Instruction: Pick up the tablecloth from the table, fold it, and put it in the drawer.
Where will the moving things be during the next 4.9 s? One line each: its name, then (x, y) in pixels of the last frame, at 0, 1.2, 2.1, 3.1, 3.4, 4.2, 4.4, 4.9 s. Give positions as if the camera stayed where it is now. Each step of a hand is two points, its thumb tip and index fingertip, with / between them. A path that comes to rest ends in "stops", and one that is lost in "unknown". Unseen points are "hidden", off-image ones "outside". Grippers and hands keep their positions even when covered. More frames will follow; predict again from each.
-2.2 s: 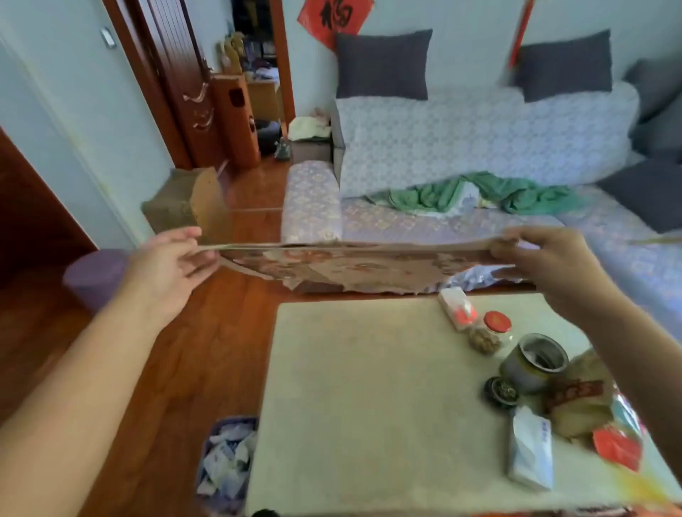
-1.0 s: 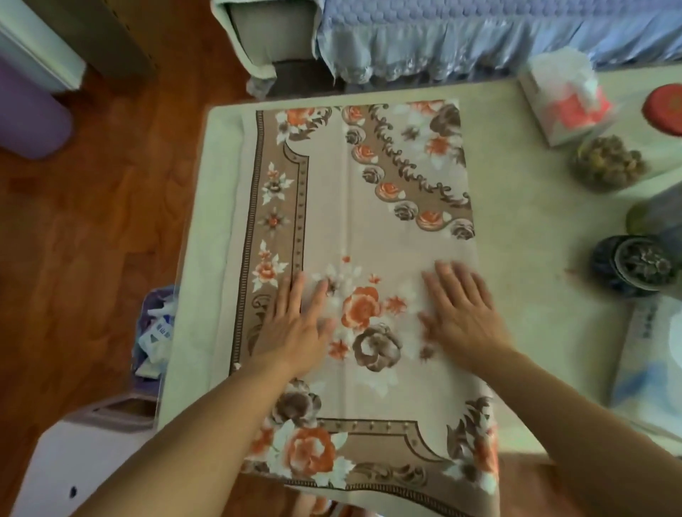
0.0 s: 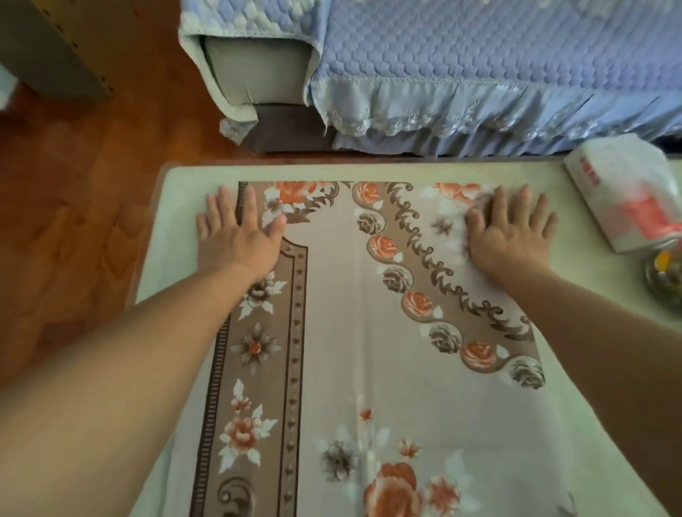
beige floral tablecloth: (373, 426) outside (375, 486) (376, 485) (376, 485) (378, 511) outside outside
left hand: (278, 218)/(246, 190) outside outside outside outside outside outside outside
right hand: (476, 211)/(504, 190) outside outside outside outside outside outside outside

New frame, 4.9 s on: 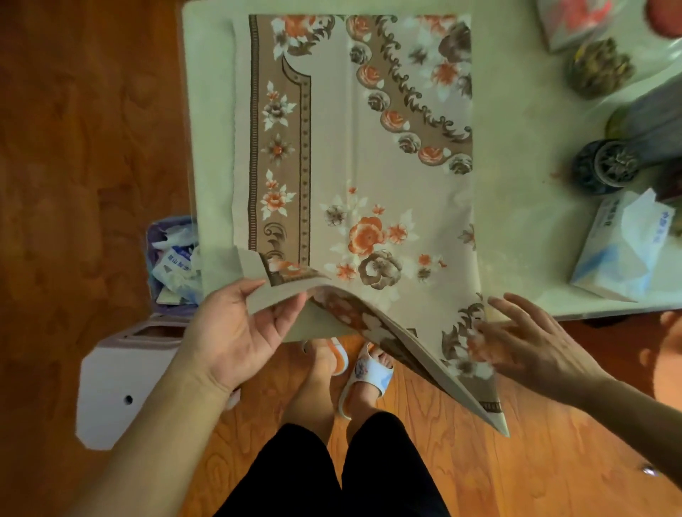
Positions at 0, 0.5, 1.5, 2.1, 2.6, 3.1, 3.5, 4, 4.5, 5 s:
beige floral tablecloth: (357, 208) (367, 127) (369, 105) (356, 141) (365, 150) (366, 148) (360, 142) (363, 136) (362, 142) (361, 146)
left hand: (267, 278)/(296, 264) (194, 82)/(230, 50) (244, 163)/(240, 172) (250, 221)/(253, 237) (250, 224)/(254, 235) (338, 120)/(325, 91) (346, 114)/(330, 85) (355, 138)/(337, 105) (342, 185)/(331, 157) (369, 237)/(367, 200)
right hand: (495, 376)/(475, 319) (497, 205)/(500, 223) (468, 152)/(470, 159) (475, 169)/(474, 181) (484, 181)/(491, 181) (472, 65)/(477, 79) (394, 63)/(404, 33) (410, 166)/(418, 135) (459, 173)/(481, 148) (481, 190)/(491, 185)

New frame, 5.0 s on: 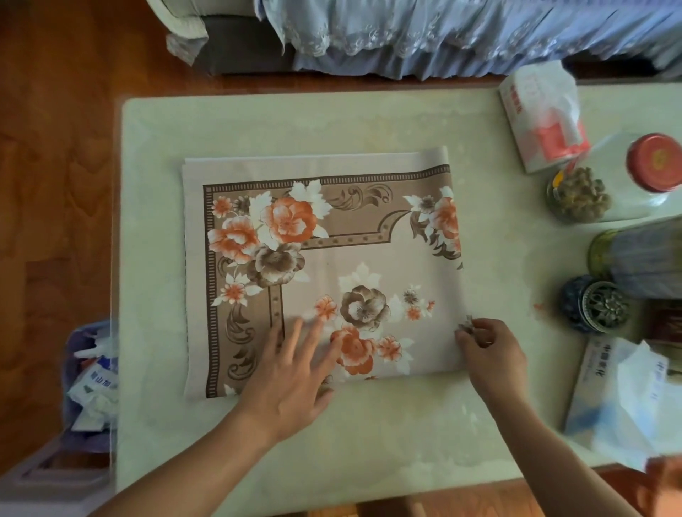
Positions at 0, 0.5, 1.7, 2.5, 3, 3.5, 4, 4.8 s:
beige floral tablecloth: (325, 270) (328, 270) (334, 267) (329, 232) (327, 309) (325, 308) (332, 306) (326, 306)
left hand: (331, 387)/(331, 335) (318, 380)/(336, 329) (234, 380)/(262, 331) (194, 256)/(193, 272) (192, 348)/(194, 363) (314, 320)/(303, 281) (326, 309)/(307, 270) (205, 328)/(181, 337)
right hand: (461, 330)/(472, 322) (465, 332)/(472, 346) (426, 297)/(427, 261) (456, 235)/(458, 255) (454, 260)/(465, 277) (445, 247)/(458, 264) (394, 253)/(417, 221) (303, 288)/(307, 255)

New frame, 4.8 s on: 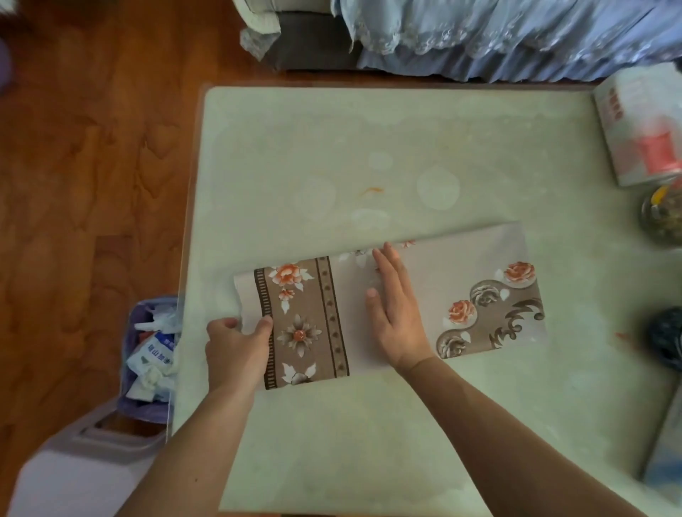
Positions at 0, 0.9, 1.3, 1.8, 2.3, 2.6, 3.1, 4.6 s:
beige floral tablecloth: (389, 307) (398, 305) (489, 267) (453, 281) (442, 291) (440, 319) (440, 330) (432, 359)
left hand: (266, 315)/(241, 321) (344, 318)/(324, 251) (617, 264)/(560, 205) (441, 340)/(400, 332) (392, 342)/(372, 317) (375, 357)/(355, 299) (336, 374)/(362, 316) (366, 357)/(366, 349)
right hand: (369, 286)/(375, 253) (384, 263)/(374, 253) (530, 210)/(506, 231) (473, 251)/(468, 247) (489, 250)/(468, 247) (518, 341)/(495, 330) (515, 349)/(504, 343) (465, 343)/(466, 335)

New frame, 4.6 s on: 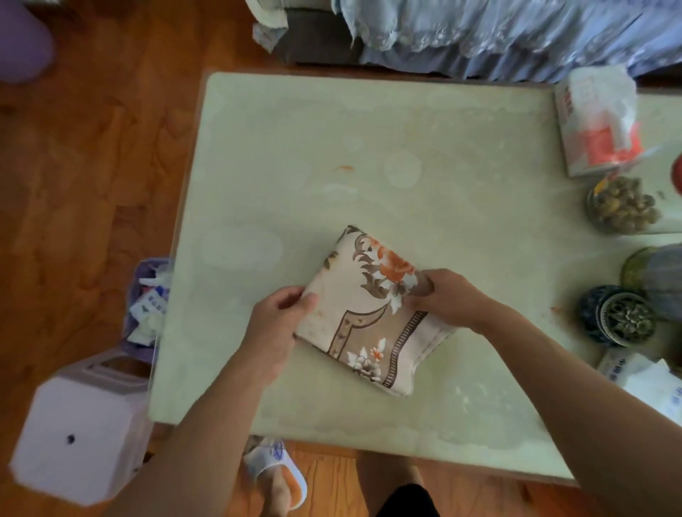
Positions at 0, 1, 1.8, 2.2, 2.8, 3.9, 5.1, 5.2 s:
beige floral tablecloth: (373, 311) outside outside (419, 516) outside (288, 415) (282, 423) (282, 423)
white-fronted wooden drawer: hidden (325, 391) (325, 391) (325, 391) (321, 398) (313, 485) stops
left hand: (314, 302)/(315, 296) outside outside (329, 434)/(325, 405) (330, 437)/(333, 404) outside outside outside
right hand: (406, 303)/(410, 297) outside outside outside outside (292, 460)/(304, 449) outside/(265, 503) outside

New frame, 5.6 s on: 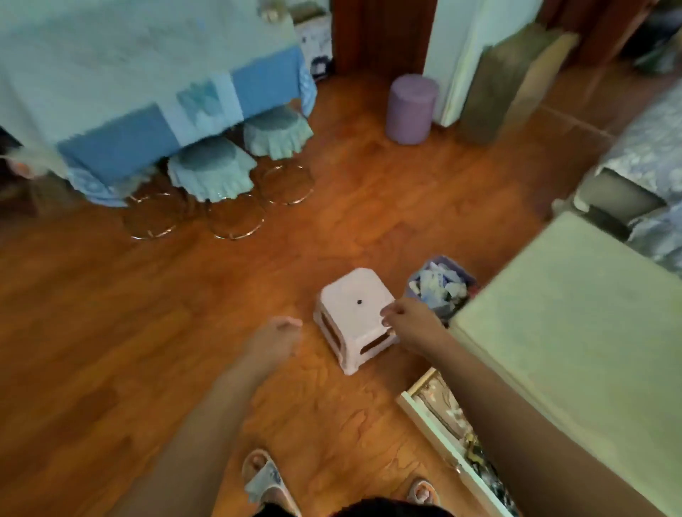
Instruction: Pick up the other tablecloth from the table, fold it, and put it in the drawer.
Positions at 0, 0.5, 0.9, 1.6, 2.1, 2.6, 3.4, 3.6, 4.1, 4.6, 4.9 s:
white marble-print tablecloth with gold lettering: (144, 53) (144, 53) (144, 53) (144, 53) (136, 65) (129, 58) (129, 18) (118, 13) (146, 115) (127, 208) (120, 231)
left hand: (292, 329)/(296, 327) outside outside outside outside outside outside outside outside outside/(1, 139) outside/(16, 121)
right hand: (378, 310)/(371, 318) (5, 194)/(1, 200) (16, 162)/(13, 168) (8, 136)/(4, 133) (37, 128)/(48, 135) (23, 68)/(32, 74) outside outside outside outside outside

